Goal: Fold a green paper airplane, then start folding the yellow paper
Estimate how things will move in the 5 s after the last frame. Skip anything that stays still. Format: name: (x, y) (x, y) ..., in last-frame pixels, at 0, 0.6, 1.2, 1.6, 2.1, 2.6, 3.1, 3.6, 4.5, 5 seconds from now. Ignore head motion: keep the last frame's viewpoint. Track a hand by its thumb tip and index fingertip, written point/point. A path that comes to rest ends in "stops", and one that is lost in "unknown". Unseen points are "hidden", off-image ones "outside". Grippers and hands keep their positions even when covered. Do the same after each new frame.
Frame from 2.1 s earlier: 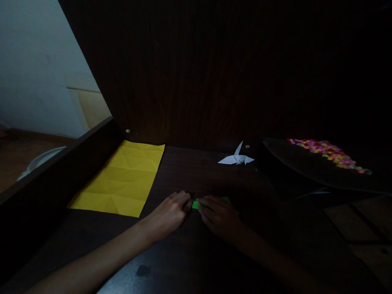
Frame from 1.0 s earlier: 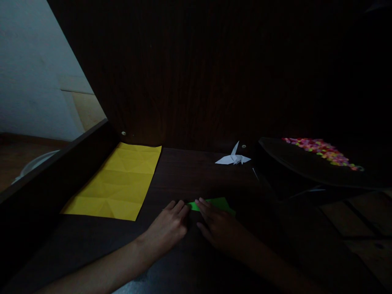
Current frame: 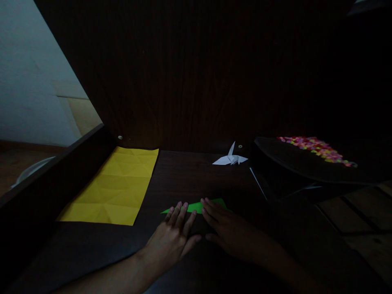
left hand: (199, 238)/(195, 213) (198, 235)/(194, 214) (198, 236)/(193, 213) (197, 234)/(195, 212) (197, 233)/(195, 213) (198, 235)/(196, 214) (184, 214)/(192, 204) (189, 211)/(190, 214) (191, 217)/(195, 212) (189, 221)/(196, 215)
right hand: (208, 236)/(198, 212) (219, 227)/(207, 218) (223, 219)/(229, 223) (204, 209)/(199, 198) (200, 212)/(197, 201) (199, 211)/(197, 203) (201, 212)/(199, 206) (198, 208)/(202, 209) (203, 210)/(200, 215) (204, 215)/(198, 217)

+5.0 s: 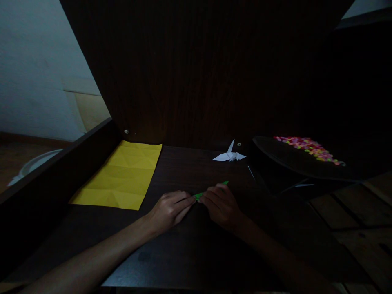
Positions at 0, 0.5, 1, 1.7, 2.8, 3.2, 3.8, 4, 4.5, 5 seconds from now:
left hand: (191, 205)/(198, 201) (188, 202)/(195, 199) (190, 202)/(194, 200) (192, 200)/(196, 196) (190, 198)/(195, 193) (184, 197)/(195, 195) (183, 196)/(192, 191) (188, 200)/(198, 194) (183, 198)/(195, 194) (183, 194)/(190, 188)
right hand: (205, 201)/(199, 203) (203, 201)/(197, 199) (200, 201)/(199, 200) (205, 197)/(202, 197) (209, 192)/(207, 194) (206, 194)/(204, 193) (211, 191)/(207, 193) (208, 195)/(204, 198) stops

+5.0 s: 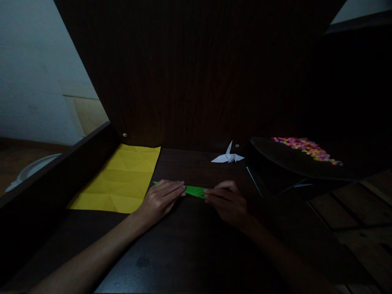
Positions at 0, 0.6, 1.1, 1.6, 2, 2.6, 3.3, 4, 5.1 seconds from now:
green paper airplane: (197, 192) (197, 193) (197, 193) (197, 193) (197, 192) (198, 192) (198, 195) (202, 188) (205, 184)
left hand: (181, 196)/(189, 190) (180, 196)/(189, 192) (180, 197)/(189, 192) (183, 196)/(187, 185) (182, 196)/(189, 185) (177, 196)/(189, 189) (177, 196)/(182, 198) (186, 194)/(186, 198) (193, 203)/(192, 201)
right hand: (208, 200)/(203, 198) (207, 201)/(202, 199) (204, 203)/(202, 196) (208, 199)/(202, 197) (210, 198)/(204, 197) (209, 196)/(205, 193) (208, 196)/(205, 194) (212, 183)/(213, 177) (209, 183)/(210, 190)

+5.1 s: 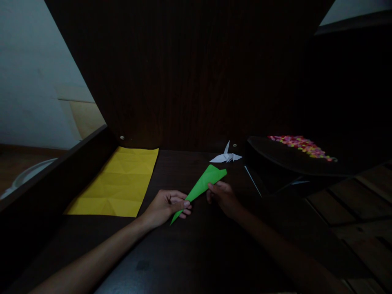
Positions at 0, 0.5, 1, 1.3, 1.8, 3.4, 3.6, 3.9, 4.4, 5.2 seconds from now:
green paper airplane: (203, 185) (208, 183) (208, 184) (210, 182) (216, 177) (210, 182) (209, 182) (211, 184) (231, 200) (229, 195)
left hand: (191, 204)/(190, 202) (197, 212)/(196, 214) (197, 211)/(192, 218) (197, 210)/(191, 219) (190, 196)/(189, 201) (179, 186)/(177, 184) (180, 186)/(178, 185) (180, 186)/(178, 187) (196, 204)/(195, 207) (195, 206)/(194, 209)
right hand: (207, 184)/(208, 190) (207, 180)/(211, 191) (208, 179)/(211, 189) (210, 178)/(213, 189) (216, 175)/(219, 189) (213, 182)/(210, 204) (212, 182)/(207, 203) (209, 185)/(208, 206) (199, 200)/(194, 199) (200, 199)/(197, 200)

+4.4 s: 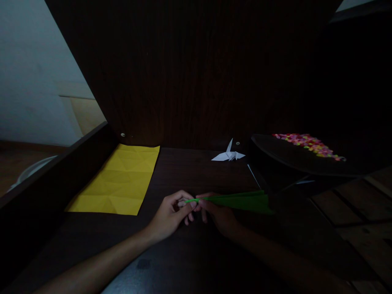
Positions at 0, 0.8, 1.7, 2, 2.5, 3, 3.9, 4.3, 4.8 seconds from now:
green paper airplane: (234, 200) (232, 195) (233, 196) (223, 191) (209, 182) (199, 183) (197, 209) (197, 208) (196, 206)
left hand: (198, 204)/(196, 207) (197, 205)/(196, 208) (198, 207)/(198, 209) (196, 203)/(195, 203) (199, 211)/(193, 210) (202, 215)/(200, 213) (200, 212)/(198, 223) (199, 209)/(197, 222) (200, 206)/(203, 204)
right hand: (200, 200)/(196, 199) (201, 198)/(199, 200) (200, 203)/(197, 202) (202, 194)/(198, 193) (199, 198)/(195, 195) (194, 205)/(196, 196) (196, 218)/(196, 222) (197, 213)/(196, 225) (204, 224)/(201, 226)

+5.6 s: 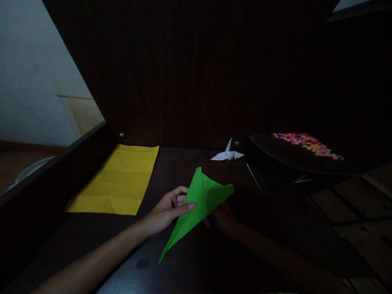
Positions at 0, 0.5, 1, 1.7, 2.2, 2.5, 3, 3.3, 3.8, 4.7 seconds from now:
green paper airplane: (197, 205) (203, 189) (204, 189) (205, 188) (200, 183) (195, 192) (199, 202) (201, 204) (201, 204) (198, 202)
left hand: (196, 205)/(195, 196) (193, 204)/(195, 202) (191, 200)/(196, 195) (188, 198)/(193, 192) (190, 193)/(190, 201) (189, 195)/(187, 205) (193, 204)/(191, 213) (191, 208)/(193, 205) (189, 212)/(191, 216) (185, 208)/(184, 212)
right hand: (201, 202)/(198, 206) (206, 190)/(205, 199) (211, 186)/(206, 203) (217, 184)/(212, 203) (207, 193)/(206, 195) (206, 196)/(201, 195) (201, 204)/(194, 206) (204, 203)/(197, 206) (196, 210)/(194, 213) (199, 205)/(197, 207)

